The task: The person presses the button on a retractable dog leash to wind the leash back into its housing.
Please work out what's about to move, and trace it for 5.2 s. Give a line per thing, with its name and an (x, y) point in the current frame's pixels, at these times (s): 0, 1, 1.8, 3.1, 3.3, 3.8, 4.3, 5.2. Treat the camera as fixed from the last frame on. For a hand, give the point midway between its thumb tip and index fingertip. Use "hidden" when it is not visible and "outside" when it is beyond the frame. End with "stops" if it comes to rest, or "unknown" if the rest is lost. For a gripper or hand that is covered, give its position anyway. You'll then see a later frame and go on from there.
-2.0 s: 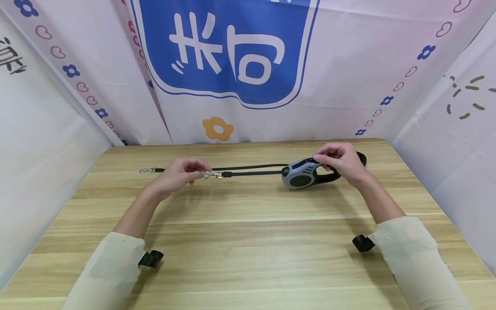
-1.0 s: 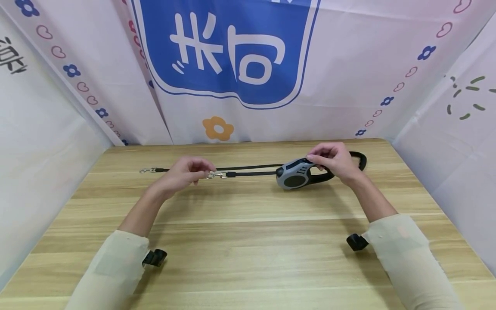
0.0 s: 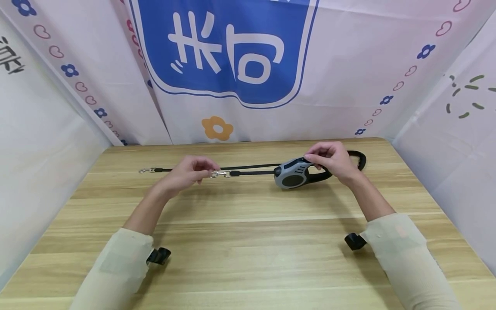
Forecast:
gray retractable dog leash: (297, 174) (291, 174) (288, 175) (282, 176) stops
left hand: (208, 171) (210, 172) (212, 172) (219, 173) (219, 174) (222, 173) stops
right hand: (300, 157) (293, 158) (290, 158) (283, 159) stops

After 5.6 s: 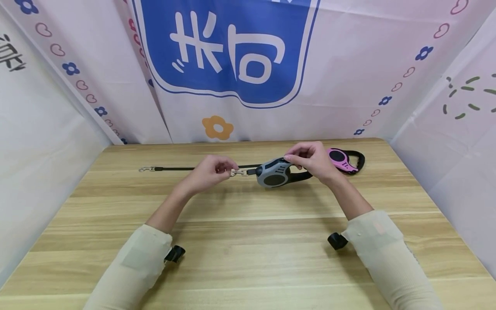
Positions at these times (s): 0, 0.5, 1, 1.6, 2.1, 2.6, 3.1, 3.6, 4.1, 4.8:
gray retractable dog leash: (280, 173) (281, 172) (280, 174) (277, 179) (274, 183) (273, 187) (273, 190) stops
left hand: (227, 173) (229, 173) (229, 179) (225, 183) (219, 184) (213, 184) (208, 184) (202, 182) (200, 179) (193, 176)
right hand: (280, 158) (282, 156) (281, 158) (278, 164) (276, 171) (280, 190) (279, 196) (279, 200) (283, 205) (287, 198)

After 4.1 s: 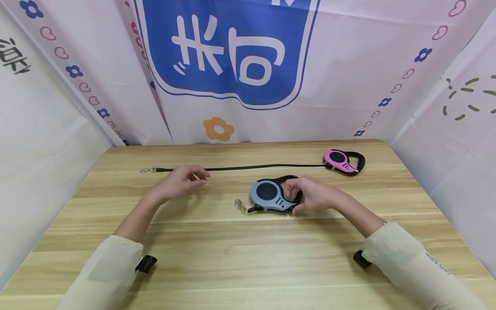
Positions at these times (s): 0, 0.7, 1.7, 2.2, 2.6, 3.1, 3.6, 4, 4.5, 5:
left hand: (201, 180) (193, 177) (170, 170) (163, 169) (159, 168) (156, 169) (148, 172) (146, 175) (145, 174) (144, 171)
right hand: (283, 206) (288, 199) (332, 170) (340, 169) (340, 171) (339, 176) (340, 178) (340, 177) (340, 174) (340, 164)

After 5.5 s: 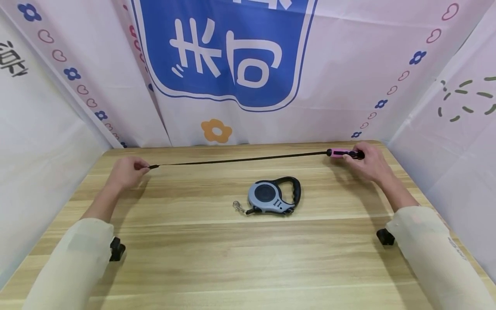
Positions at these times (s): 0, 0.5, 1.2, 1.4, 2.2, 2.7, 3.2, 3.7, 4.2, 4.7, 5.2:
pink retractable dog leash: (343, 153) (347, 152) (346, 151) (346, 152) (349, 157) (351, 160) stops
left hand: (143, 168) (138, 168) (136, 175) (135, 176) (129, 166) (127, 161) (124, 161) (125, 162) (127, 163) stops
right hand: (342, 157) (347, 149) (349, 145) (350, 145) (355, 143) (355, 144) (355, 147) (353, 148) stops

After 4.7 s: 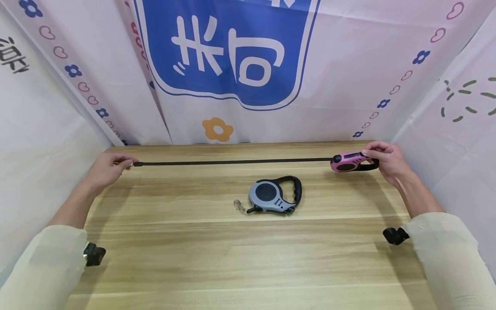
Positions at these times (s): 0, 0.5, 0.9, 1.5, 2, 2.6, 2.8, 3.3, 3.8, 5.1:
pink retractable dog leash: (351, 161) (351, 161) (350, 162) (350, 163) (348, 163) (344, 163) (343, 163) (342, 163) (342, 163) (337, 164)
left hand: (129, 161) (130, 159) (133, 158) (141, 158) (146, 158) (154, 160) (155, 161) (159, 160) (161, 163) (166, 163)
right hand: (355, 150) (355, 151) (353, 150) (350, 149) (349, 148) (345, 149) (344, 149) (344, 149) (343, 149) (337, 149)

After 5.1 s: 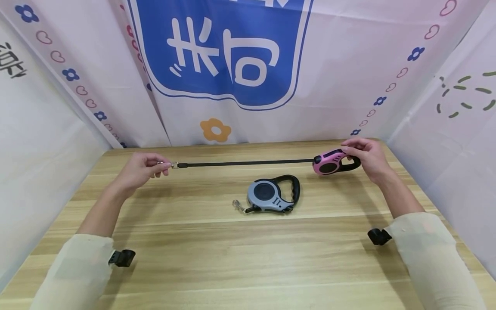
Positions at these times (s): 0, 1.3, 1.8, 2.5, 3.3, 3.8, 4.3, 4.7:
pink retractable dog leash: (333, 162) (327, 157) (327, 157) (324, 158) (322, 158) (319, 158) (317, 157) (315, 156)
left hand: (164, 164) (166, 165) (166, 166) (170, 164) (170, 166) (171, 164) (177, 163) (179, 164)
right hand: (334, 147) (328, 144) (328, 144) (325, 144) (323, 144) (319, 144) (317, 143) (315, 143)

